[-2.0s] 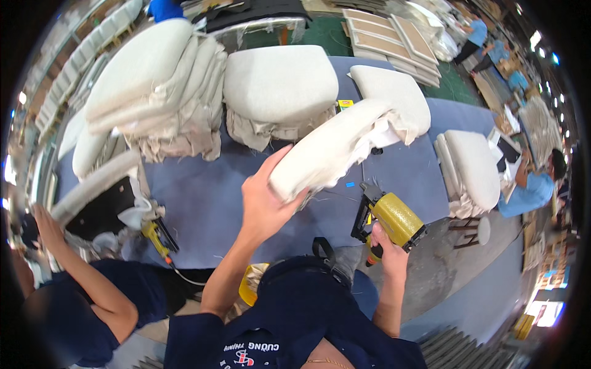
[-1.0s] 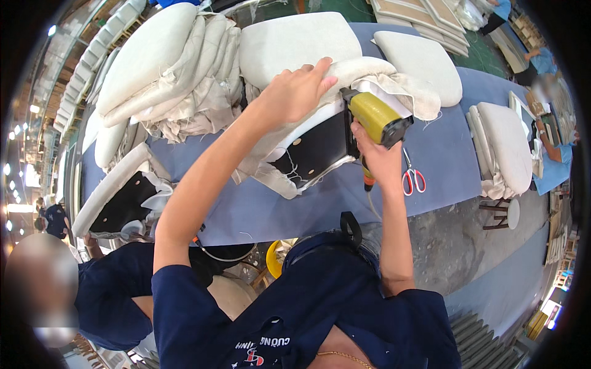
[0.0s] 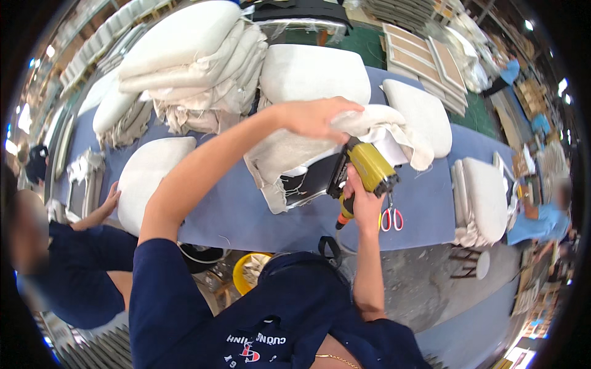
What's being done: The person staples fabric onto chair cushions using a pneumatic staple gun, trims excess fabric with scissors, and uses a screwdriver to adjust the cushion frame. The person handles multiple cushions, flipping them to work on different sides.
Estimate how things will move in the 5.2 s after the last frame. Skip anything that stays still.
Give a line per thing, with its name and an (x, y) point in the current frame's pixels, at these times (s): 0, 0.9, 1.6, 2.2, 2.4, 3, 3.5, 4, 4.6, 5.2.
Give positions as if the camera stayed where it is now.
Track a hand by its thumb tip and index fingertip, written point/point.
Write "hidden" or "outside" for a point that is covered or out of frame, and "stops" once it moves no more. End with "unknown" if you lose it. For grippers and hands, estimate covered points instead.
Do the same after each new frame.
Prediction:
beige fabric seat cushion with black underside: (323, 152) (320, 149) (322, 152) (333, 143) (334, 143) (329, 150) (335, 146) (339, 153) (337, 151) (344, 155)
yellow pneumatic staple gun: (365, 171) (347, 174) (349, 182) (333, 179) (326, 185) (335, 193) (325, 206) (321, 217) (319, 216) (306, 230)
left hand: (342, 138)/(365, 108) (315, 138)/(340, 111) (310, 113)/(312, 116) (293, 146)/(314, 114) (285, 147)/(317, 117) (301, 130)/(299, 128) (281, 166)/(301, 131) (277, 187)/(305, 141) (277, 176)/(298, 144) (271, 190)/(300, 153)
right hand: (349, 169)/(350, 170) (328, 174)/(329, 176) (326, 182)/(331, 180) (311, 182)/(314, 176) (304, 188)/(307, 182) (310, 197)/(316, 189) (297, 208)/(304, 203) (293, 223)/(299, 221) (291, 220)/(297, 220) (282, 231)/(289, 220)

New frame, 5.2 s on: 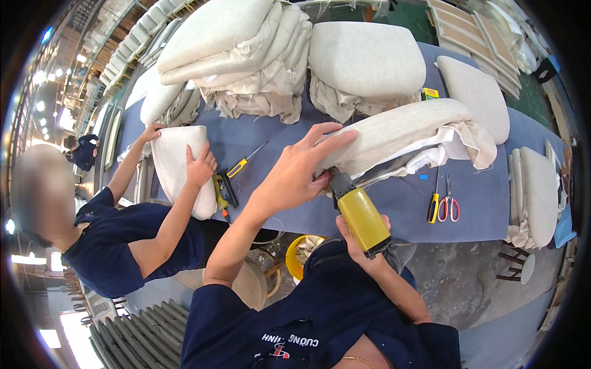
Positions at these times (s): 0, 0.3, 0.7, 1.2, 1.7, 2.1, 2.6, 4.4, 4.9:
beige fabric seat cushion with black underside: (402, 138) (398, 137) (409, 145) (417, 147) (345, 166) (328, 175) (306, 191) (417, 161) (412, 155)
yellow pneumatic staple gun: (360, 218) (356, 220) (442, 204) (463, 212) stops
red and white scissors: (449, 204) (449, 204) (449, 204) (449, 204) (449, 204) (449, 204) (449, 204) (449, 204) (457, 190)
left hand: (325, 175)/(355, 135) (324, 179)/(352, 135) (351, 189)/(363, 161) (384, 186)/(386, 171) (356, 189)/(338, 124) (369, 181)/(361, 124) (379, 176)/(398, 140) (355, 165)/(351, 166) (354, 152)/(331, 166)
right hand: (335, 218)/(343, 207) (333, 220)/(340, 209) (437, 214)/(445, 205) (459, 193)/(462, 191) (450, 113)/(437, 113) (409, 103)/(396, 103) (430, 101)/(404, 68) (434, 211)/(440, 205) (453, 191)/(457, 187)

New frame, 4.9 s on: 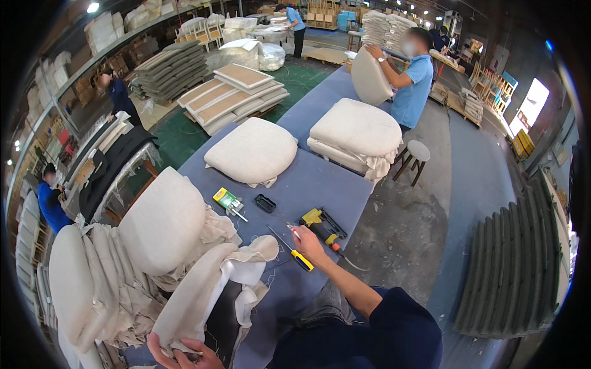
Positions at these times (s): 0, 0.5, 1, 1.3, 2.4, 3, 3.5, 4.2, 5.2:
beige fabric seat cushion with black underside: (212, 297) (212, 303) (199, 310) (180, 327) (182, 317) (176, 326) stops
red and white scissors: (295, 232) (290, 207) (270, 235) (246, 295) (262, 305) (221, 319) (217, 326) (214, 324) (276, 272)
left hand: (182, 338)/(187, 350) (187, 336)/(189, 346) (193, 321)/(191, 332) (174, 318)/(173, 330) (168, 326)/(166, 335) (178, 335)/(176, 341) (177, 336)/(177, 342) (180, 341)/(180, 344) (187, 334)/(184, 346)
right hand: (296, 236)/(295, 229) (305, 214)/(291, 199) (292, 217)/(263, 202) (253, 273)/(222, 274) (262, 313)/(263, 313) (226, 335)/(224, 322) (218, 336)/(226, 327) (219, 337)/(230, 325) (275, 275)/(282, 274)

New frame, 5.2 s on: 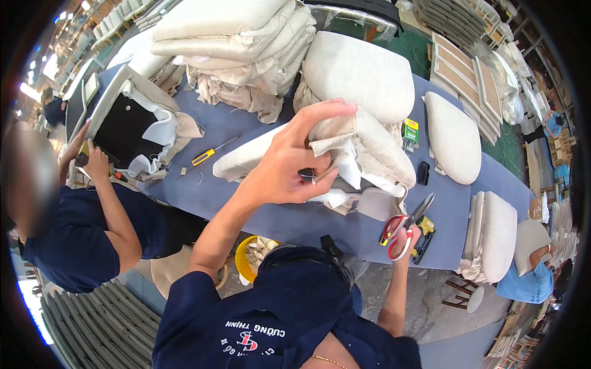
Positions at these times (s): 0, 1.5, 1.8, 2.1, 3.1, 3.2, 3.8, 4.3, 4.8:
beige fabric seat cushion with black underside: (337, 157) (341, 150) (324, 165) (342, 213) (389, 205) (394, 211) (394, 212) (391, 207) (370, 196)
left hand: (327, 171)/(307, 174) (246, 238)/(228, 229) (279, 185)/(268, 146) (274, 238)/(275, 200) (373, 248)/(378, 237) (368, 247)/(375, 233) (351, 241)/(361, 231) (352, 231)/(353, 219) (354, 245)/(361, 237)
right hand: (397, 227)/(393, 230) (424, 138)/(429, 133) (418, 163)/(404, 147) (427, 191)/(400, 177) (360, 251)/(370, 242) (358, 249)/(366, 240) (354, 238)/(364, 232) (347, 236)/(359, 228) (351, 239)/(367, 233)

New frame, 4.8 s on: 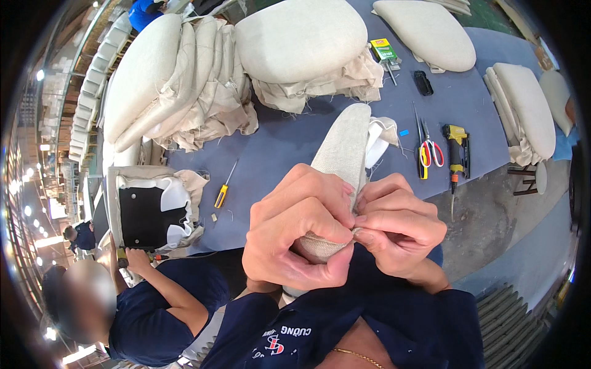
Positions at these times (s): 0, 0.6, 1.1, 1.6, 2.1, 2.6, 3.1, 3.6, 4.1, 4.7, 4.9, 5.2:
beige fabric seat cushion with black underside: (337, 175) (337, 163) (337, 164) (334, 155) (335, 156) (334, 147) (317, 150) (281, 161) (281, 181) (280, 182) (284, 183) (296, 190)
yellow pneumatic staple gun: (457, 149) (457, 149) (457, 149) (457, 149) (457, 149) (457, 149) (460, 148) (468, 143) (390, 144) (343, 157) (350, 155) (370, 154)
left hand: (348, 238)/(341, 235) (345, 226)/(333, 224) (342, 232)/(332, 226) (341, 219)/(333, 222) (334, 217)/(321, 222) (319, 204)/(310, 209) (237, 116)/(232, 115) (250, 115)/(243, 113) (255, 129)/(247, 128) (255, 141)/(251, 142) (261, 143)/(257, 142) (278, 151)/(277, 135)
right hand: (344, 232)/(354, 221) (335, 225)/(344, 205) (338, 226)/(349, 212) (335, 217)/(345, 201) (338, 217)/(345, 204) (324, 202)/(334, 190) (443, 139)/(451, 129) (461, 142)/(466, 130) (387, 155)/(379, 113) (347, 172)/(321, 123) (351, 169)/(327, 123) (377, 161)/(359, 122)

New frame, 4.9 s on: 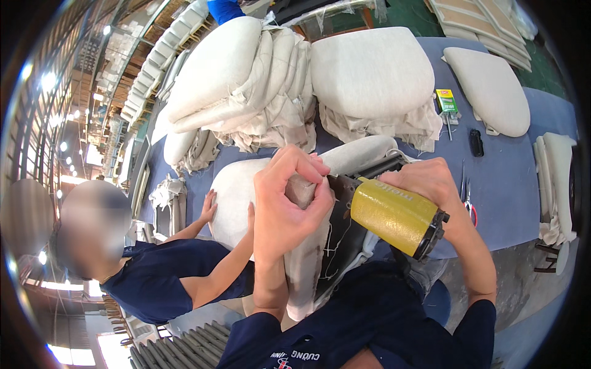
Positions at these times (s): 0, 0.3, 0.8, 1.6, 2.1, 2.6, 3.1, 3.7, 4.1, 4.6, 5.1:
beige fabric seat cushion with black underside: (328, 221) (336, 231) (332, 222) (357, 204) (379, 204) (385, 211) (343, 233) (356, 208) (379, 193) (354, 202) (362, 206)
yellow pneumatic staple gun: (390, 212) (409, 218) (495, 206) (487, 212) stops
thin dark metal pick: hidden hidden hidden hidden (420, 180) (432, 214) (443, 257) (549, 255) (506, 181) (352, 156) (383, 166)
left hand: (317, 181)/(315, 180) (331, 194)/(334, 180) (384, 168)/(375, 189) (367, 83)/(367, 100) (393, 65)/(376, 67) (369, 85)/(366, 86) (284, 143)/(295, 144) (282, 114)/(291, 115) (337, 119)/(340, 121) (294, 123)/(312, 133) (331, 126)/(344, 133)
right hand: (387, 223)/(379, 177) (412, 221)/(407, 182) (490, 208)/(495, 200) (463, 213)/(469, 203) (434, 204)/(435, 196) (435, 249)/(434, 252) (442, 256)/(434, 262) (533, 247)/(528, 232) (505, 188)/(506, 177) (377, 151)/(376, 143) (391, 154)/(393, 157)

